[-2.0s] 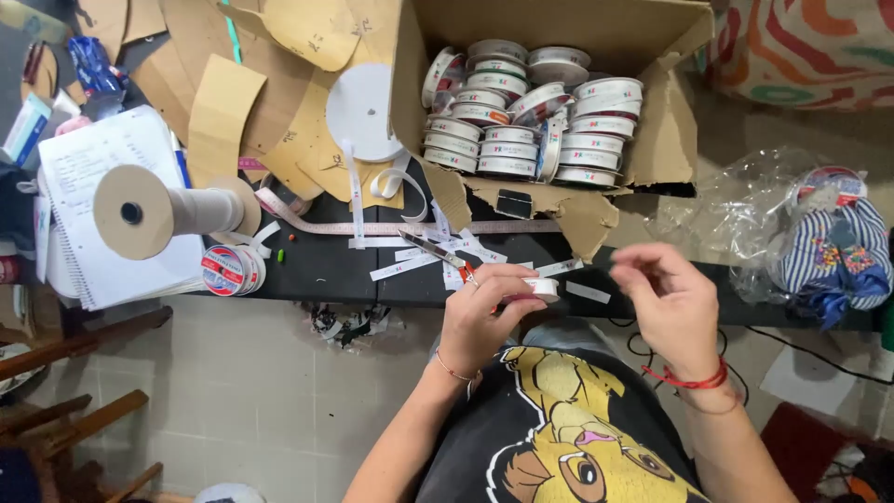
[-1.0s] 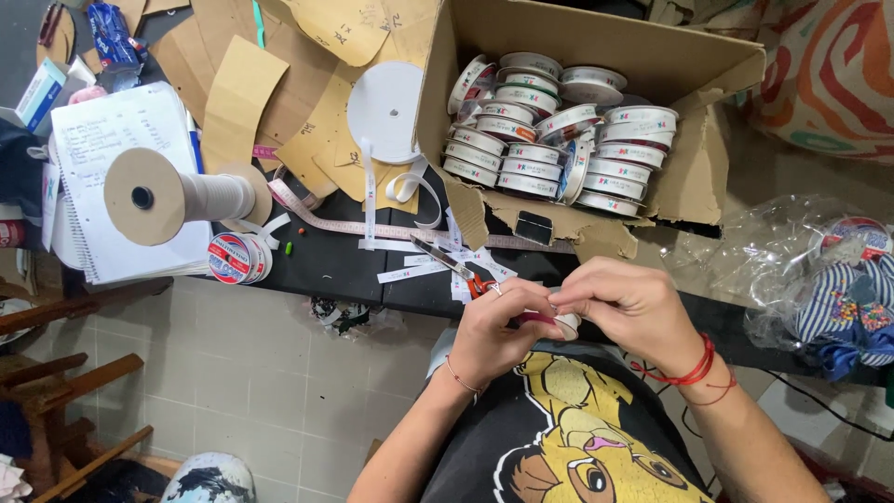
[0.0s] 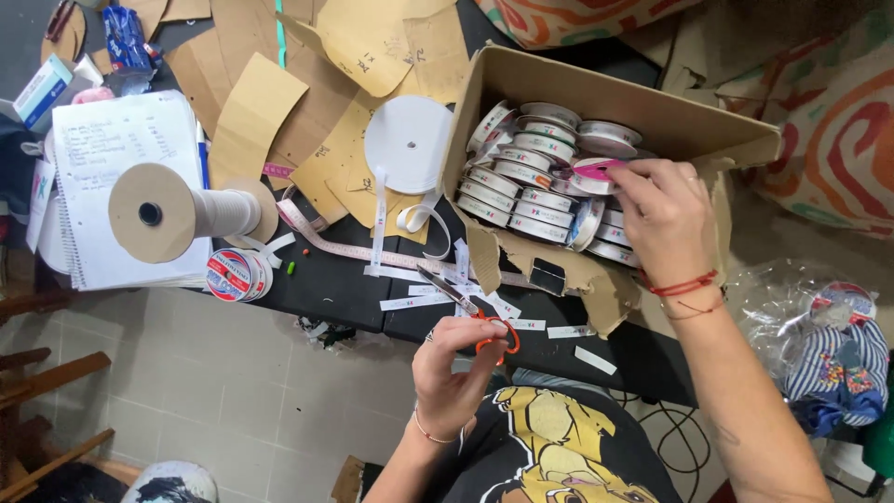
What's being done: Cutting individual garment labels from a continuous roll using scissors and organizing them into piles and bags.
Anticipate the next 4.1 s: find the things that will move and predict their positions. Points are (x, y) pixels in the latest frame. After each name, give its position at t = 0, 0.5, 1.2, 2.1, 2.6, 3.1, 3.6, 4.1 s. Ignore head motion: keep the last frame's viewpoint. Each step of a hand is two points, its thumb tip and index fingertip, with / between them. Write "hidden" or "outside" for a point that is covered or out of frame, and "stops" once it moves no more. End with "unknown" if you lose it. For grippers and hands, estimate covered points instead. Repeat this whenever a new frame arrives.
left hand: (498, 340)/(492, 333) (486, 332)/(483, 326) (481, 337)/(480, 333) (499, 333)/(492, 308) (492, 326)/(486, 300) (485, 319)/(478, 294) (484, 317)/(477, 291) (490, 317)/(486, 287)
right hand: (621, 180)/(613, 175) (638, 196)/(599, 165) (703, 248)/(702, 240) (616, 276)/(614, 246) (614, 270)/(618, 225) (613, 263)/(615, 226) (612, 262)/(610, 235) (527, 223)/(522, 215)

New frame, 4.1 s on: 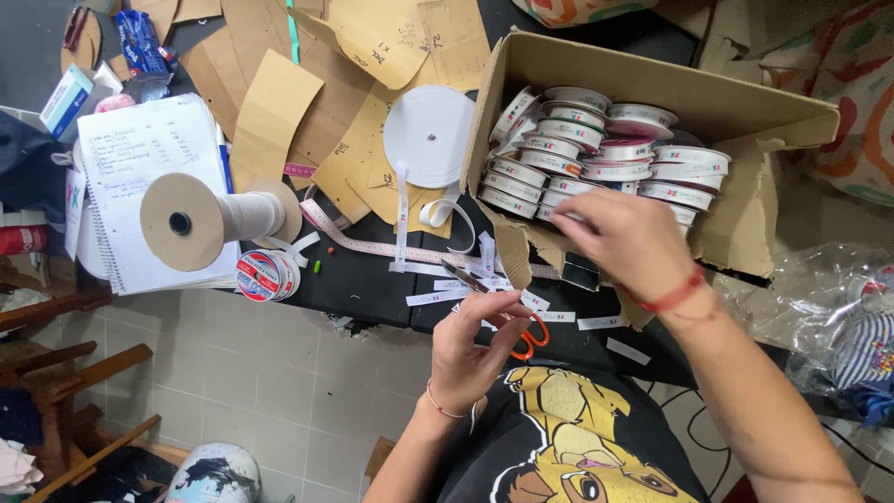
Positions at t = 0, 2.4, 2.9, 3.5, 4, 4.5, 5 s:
orange-handled scissors: (503, 305) (503, 305) (503, 305) (503, 305) (503, 305) (505, 304) (545, 357)
label roll with red and blue side: hidden (531, 315) (462, 327) (387, 285) (370, 274) stops
left hand: (526, 319)/(521, 291) (421, 411)/(424, 338) (411, 361)/(417, 312) (376, 299)/(375, 285) (476, 318)/(479, 284) (451, 310)/(448, 301) (436, 331)/(443, 307)
right hand: (559, 218)/(554, 210) (593, 262)/(600, 259) (474, 369)/(484, 324) (521, 324)/(517, 321) (493, 305)/(481, 300) (517, 338)/(520, 306) (548, 399)/(553, 358)

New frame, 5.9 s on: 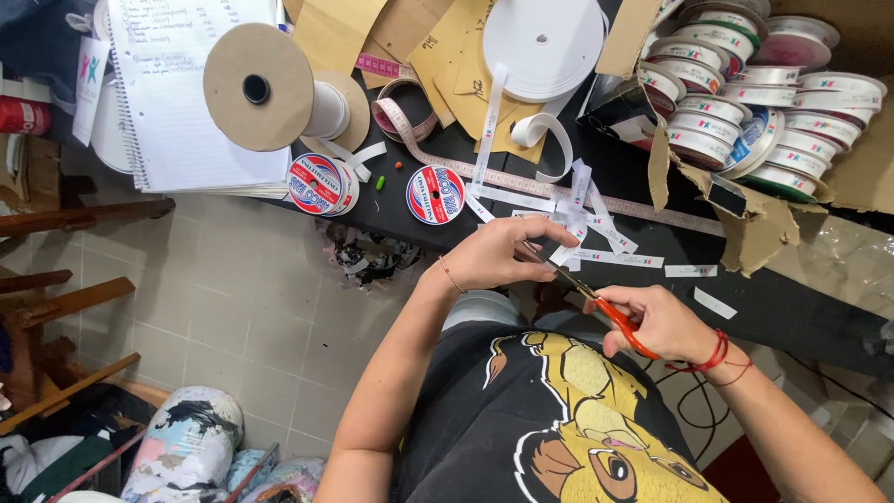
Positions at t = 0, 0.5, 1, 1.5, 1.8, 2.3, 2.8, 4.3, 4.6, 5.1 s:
orange-handled scissors: (598, 302) (601, 298) (760, 355) (793, 315) (789, 301) (814, 300) stops
label roll with red and blue side: (436, 194) (436, 194) (436, 194) (436, 194) (436, 194) (437, 201) (478, 328) (814, 366) outside outside
short white label piece: hidden hidden (608, 259) (667, 258) (678, 257) hidden hidden hidden hidden hidden
left hand: (552, 281)/(576, 244) (560, 279)/(581, 242) (617, 262)/(612, 259) (660, 261)/(681, 261) (652, 253)/(664, 251) (443, 210)/(409, 190) (472, 289)/(475, 280) (849, 408)/(858, 391) outside outside
right hand: (602, 353)/(590, 307) (600, 347)/(590, 294) (769, 406)/(768, 357) (809, 346)/(808, 312) (808, 335)/(807, 300) (538, 237)/(511, 228) (499, 310)/(458, 286) (791, 375)/(813, 356) outside outside

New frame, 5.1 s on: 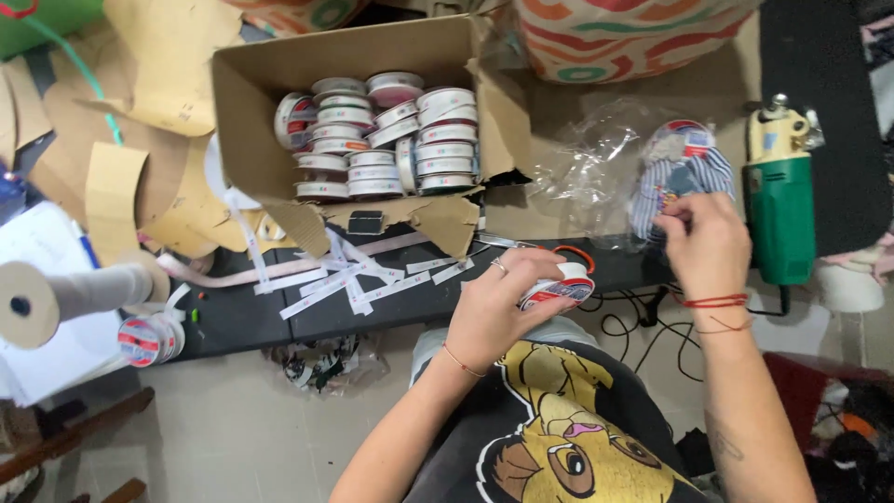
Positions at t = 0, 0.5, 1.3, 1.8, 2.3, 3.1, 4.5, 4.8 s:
label roll with red and blue side: (556, 286) (544, 282) (427, 273) (379, 255) (382, 232) (403, 70) (436, 77) (436, 77)
long white label ribbon: hidden hidden hidden hidden hidden hidden (430, 133) (461, 146)
left hand: (571, 300)/(560, 280) (557, 296)/(543, 289) (433, 270)/(418, 270) (380, 249)/(341, 273) (372, 231)/(352, 242) (300, 212)/(294, 207) (392, 114)/(397, 114) (385, 129)/(397, 132)
right hand: (660, 219)/(672, 214) (599, 271)/(606, 271) (434, 270)/(440, 260) (387, 250)/(388, 247) (389, 236)/(397, 203) (414, 53)/(395, 53) (449, 149)/(471, 159) (515, 165)/(515, 186)

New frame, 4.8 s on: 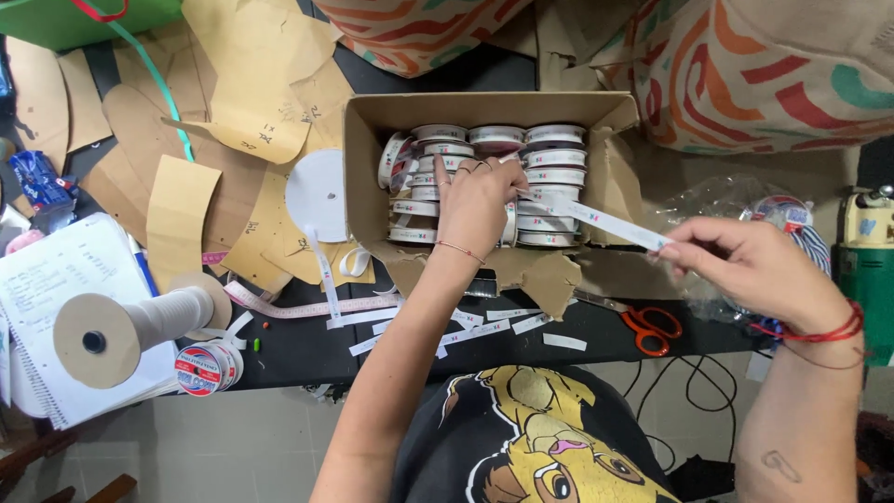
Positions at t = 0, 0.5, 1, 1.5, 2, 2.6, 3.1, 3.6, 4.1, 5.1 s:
orange-handled scissors: (634, 317) (634, 317) (634, 317) (634, 317) (634, 317) (633, 321) (653, 387) (629, 368) (652, 350) (626, 320)
label roll with red and blue side: hidden (561, 181) (561, 181) (561, 181) (561, 181) (561, 181) (561, 181) (561, 181) (561, 181) (589, 200)
long white label ribbon: (601, 221) (611, 266) (598, 290) (576, 237) (557, 269) (568, 257) (571, 253) (573, 256) (560, 270) (572, 272)
left hand: (505, 185)/(518, 190) (592, 264)/(601, 264) (628, 319)/(619, 294) (613, 342)/(602, 322) (570, 331)/(581, 328) (571, 340)/(589, 315) (578, 354)/(611, 312) (584, 360)/(621, 316) (572, 395)/(555, 391) (552, 188)/(586, 173)
right hand: (666, 252)/(660, 270) (680, 276)/(658, 273) (661, 297)/(646, 276) (645, 296)/(643, 287) (670, 296)/(657, 288) (655, 351)/(646, 309) (647, 439)/(634, 403) (634, 440)/(625, 380) (671, 391)/(666, 356) (676, 360)/(682, 341)

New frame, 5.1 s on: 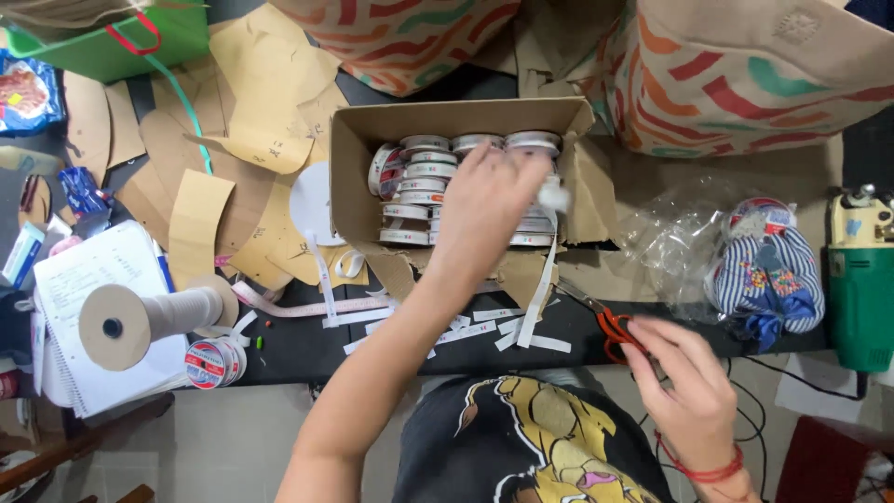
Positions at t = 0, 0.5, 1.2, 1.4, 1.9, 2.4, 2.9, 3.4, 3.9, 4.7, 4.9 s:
orange-handled scissors: (605, 319) (613, 325) (613, 325) (613, 325) (613, 325) (613, 325) (604, 323) (573, 444) (466, 402) (453, 392) (449, 392)
label roll with red and blue side: (548, 194) (525, 370) (316, 415) (279, 423) (280, 411) (407, 386) (422, 375) (415, 365) (384, 362) (378, 380) (379, 383)
left hand: (510, 182)/(536, 166) (498, 376)/(495, 358) (311, 411)/(308, 405) (270, 417)/(268, 411) (288, 409)/(289, 403) (418, 391)/(415, 379) (427, 370)/(424, 370) (424, 361)/(416, 359) (399, 350)/(385, 346) (398, 368)/(385, 362) (399, 370)/(388, 367)
right hand: (630, 343)/(633, 324) (542, 398)/(539, 358) (355, 346)/(354, 344) (292, 329)/(295, 324) (331, 363)/(335, 364) (502, 343)/(498, 342) (613, 351)/(612, 313) (568, 481)/(574, 474) (477, 422)/(464, 433) (457, 427)/(447, 416) (446, 440)/(449, 411)

